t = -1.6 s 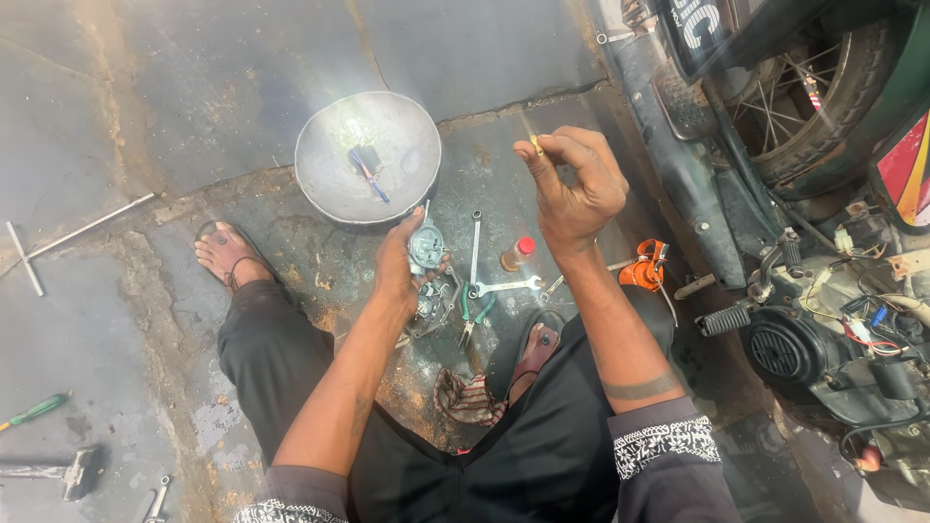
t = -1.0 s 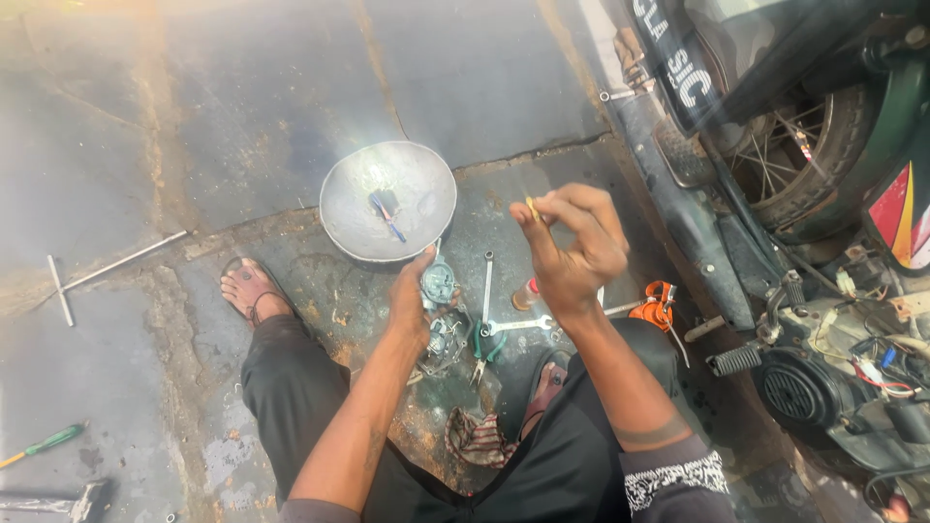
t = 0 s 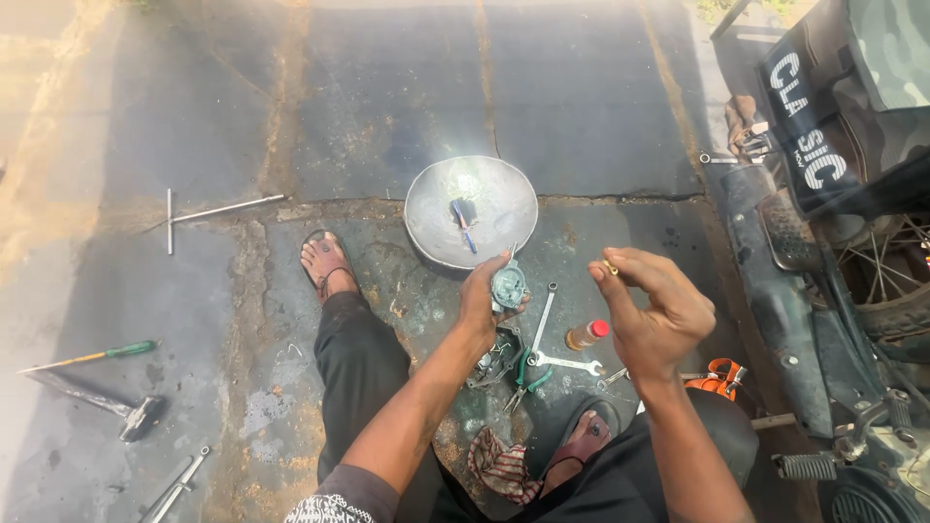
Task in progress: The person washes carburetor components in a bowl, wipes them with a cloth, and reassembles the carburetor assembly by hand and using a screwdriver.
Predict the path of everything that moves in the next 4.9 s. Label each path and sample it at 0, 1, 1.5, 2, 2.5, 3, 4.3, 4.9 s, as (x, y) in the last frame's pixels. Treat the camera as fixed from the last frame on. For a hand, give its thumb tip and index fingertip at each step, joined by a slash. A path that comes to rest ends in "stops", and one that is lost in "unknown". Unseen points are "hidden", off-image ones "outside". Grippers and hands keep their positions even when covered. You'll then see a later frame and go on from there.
silver carburetor body: (507, 286) (495, 280) (489, 277) (491, 270) (492, 263) (492, 267) stops
brass carburetor jet: (610, 267) (590, 245) (542, 254) (502, 276) (507, 273) (512, 279) (510, 275) (505, 282)
left hand: (504, 253)/(510, 258) (490, 246)/(500, 257) (482, 244)/(496, 255) (475, 241)/(496, 232) (488, 244)/(489, 227) (495, 250)/(491, 236) (493, 251)/(486, 236) (495, 255)/(486, 244)
right hand: (599, 261)/(613, 251) (576, 245)/(591, 239) (538, 260)/(541, 248) (509, 283)/(511, 271) (506, 278)/(511, 267) (510, 289)/(518, 277) (511, 286)/(517, 276) (508, 287)/(515, 288)

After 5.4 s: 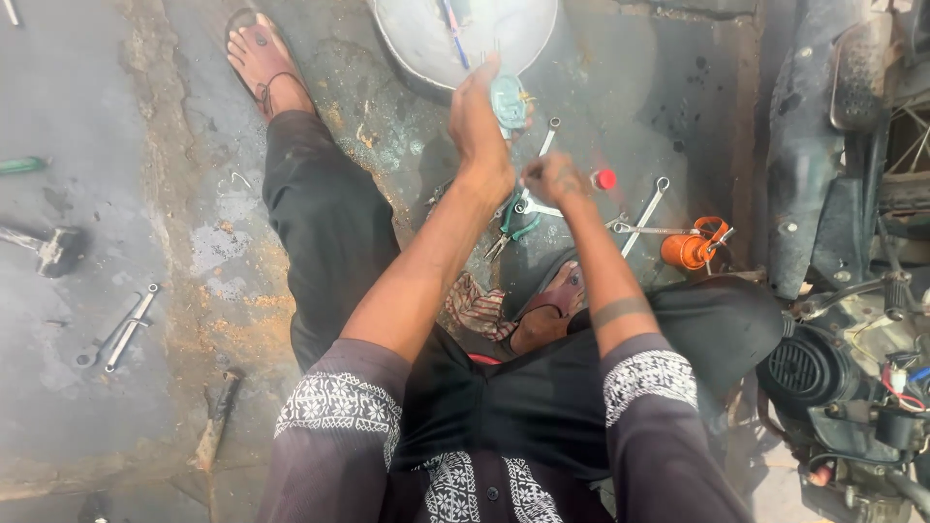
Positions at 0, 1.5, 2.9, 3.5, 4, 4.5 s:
silver carburetor body: (507, 105) (502, 85) (582, 154) (602, 161) (617, 158) (622, 155)
left hand: (489, 60)/(498, 65) (471, 32)/(510, 49) (598, 114)/(596, 117) (624, 123)/(613, 126) (636, 117)/(632, 123) (644, 112)/(635, 123)
right hand: (525, 182)/(527, 179) (523, 164)/(515, 157) (915, 149)/outside outside unknown

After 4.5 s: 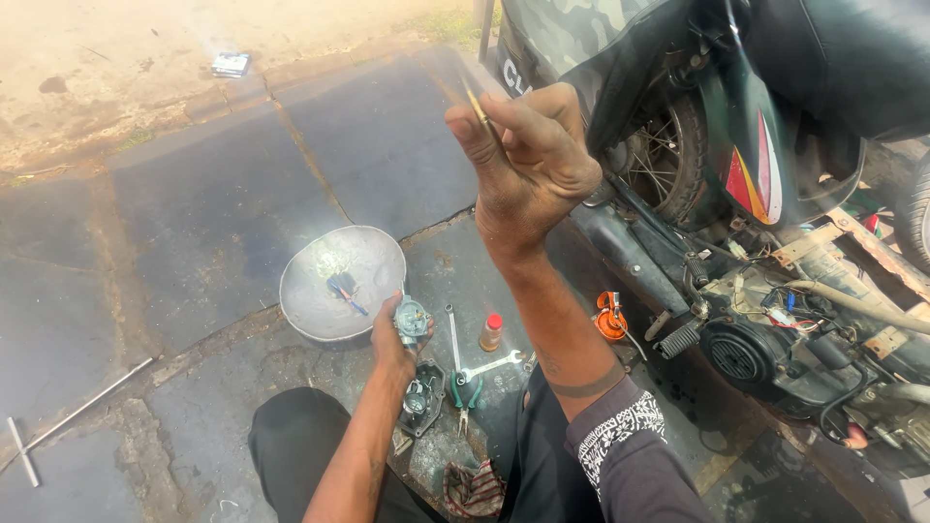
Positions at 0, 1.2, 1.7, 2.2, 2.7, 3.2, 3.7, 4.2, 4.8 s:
silver carburetor body: (411, 321) (415, 312) (416, 320) (416, 319) (410, 322) (393, 310) (395, 312) (388, 305) (372, 329)
slim brass carburetor jet: (478, 109) hidden (484, 110) (475, 108) (453, 185) (406, 298) (400, 307) (407, 307) (413, 294)
left hand: (395, 294)/(409, 301) (401, 290)/(410, 294) (401, 293)/(412, 300) (400, 293)/(413, 299) (395, 296)/(406, 298) (372, 290)/(379, 283) (379, 291)/(381, 286) (387, 289)/(379, 281) (360, 319)/(379, 312)
right hand: (457, 124)/(484, 108) (520, 430)/(570, 421) (472, 115)/(488, 105) (463, 114)/(479, 106) (447, 191)/(451, 181) (416, 300)/(415, 292) (407, 307)/(401, 298) (407, 306)/(411, 306) (439, 309)/(441, 301)

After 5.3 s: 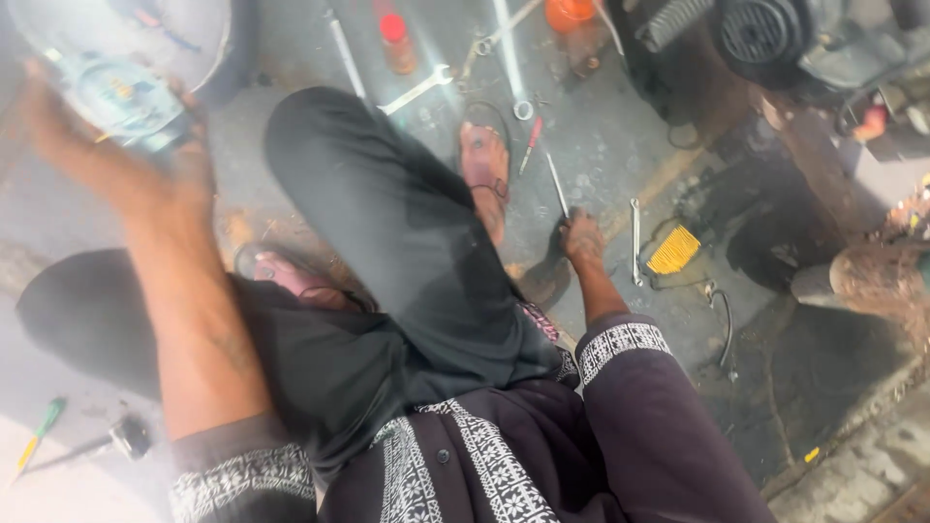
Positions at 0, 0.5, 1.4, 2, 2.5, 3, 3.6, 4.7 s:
silver carburetor body: (125, 105) (166, 87) (185, 134) (186, 133) (128, 75) (59, 88) (61, 99) (91, 90)
slim brass carburetor jet: (103, 137) hidden hidden hidden hidden hidden (115, 96) hidden
long screwdriver with amber handle: (565, 208) (559, 164) (494, 193) (574, 185) (198, 41) (215, 137) (201, 154) (248, 131)
left hand: (31, 86)/(102, 61) (78, 71)/(146, 50) (104, 124)/(162, 102) (103, 109)/(162, 94) (203, 89)/(103, 37) (152, 86)/(6, 48) (145, 89)/outside (168, 91)/(20, 45)
right hand: (560, 229)/(572, 217) (566, 193)/(557, 157) (553, 205)/(498, 188) (587, 211)/(525, 195) (360, 71)/(320, 0) (339, 124)/(310, 77) (322, 144)/(295, 103) (349, 128)/(346, 96)

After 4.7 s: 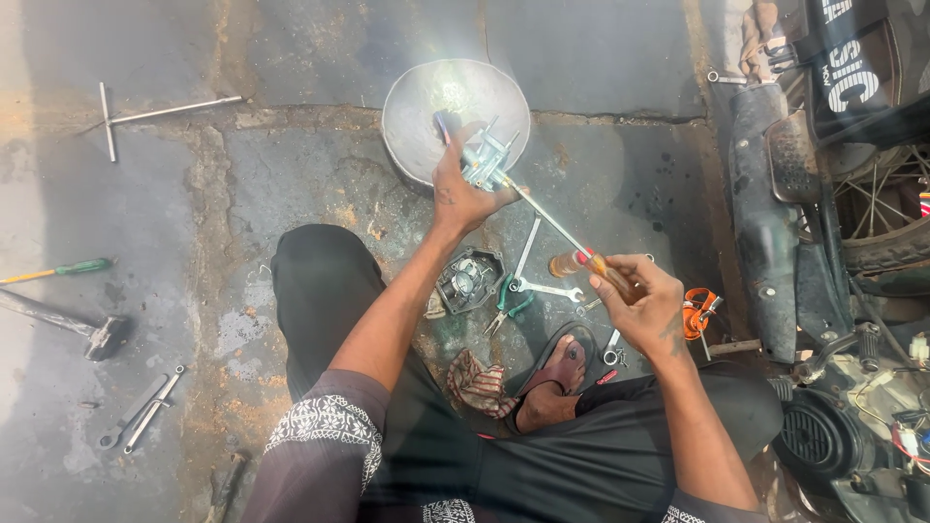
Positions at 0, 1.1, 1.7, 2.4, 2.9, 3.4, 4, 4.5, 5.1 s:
right hand: (596, 278)/(606, 262) (587, 286)/(594, 276) (588, 285)/(593, 276) (593, 280)/(594, 277) (587, 285)/(596, 276) (592, 280)/(588, 282) (580, 294)/(590, 279) (583, 287)/(587, 282) (574, 293)/(589, 277)

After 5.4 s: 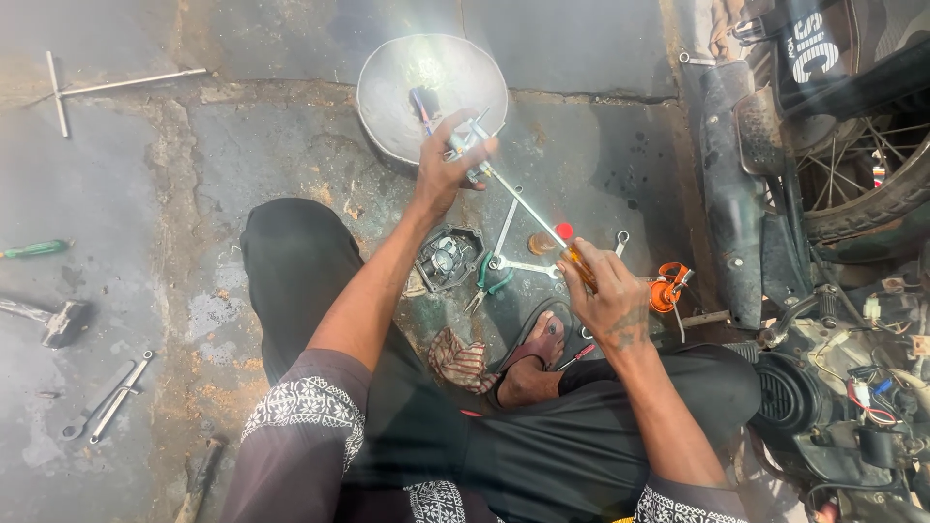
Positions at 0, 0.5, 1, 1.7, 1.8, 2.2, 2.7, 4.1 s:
left hand: (496, 153)/(477, 114) (484, 145)/(473, 123) (509, 193)/(479, 119) (504, 179)/(476, 110) (504, 179)/(476, 110) (502, 181)/(479, 108) (503, 184)/(480, 111) (495, 165)/(481, 117)
right hand: (561, 263)/(579, 240) (552, 267)/(560, 253) (585, 255)/(590, 240) (585, 260)/(575, 251) (586, 259)/(572, 253) (575, 269)/(569, 254) (575, 266)/(570, 261) (568, 274)/(582, 248)

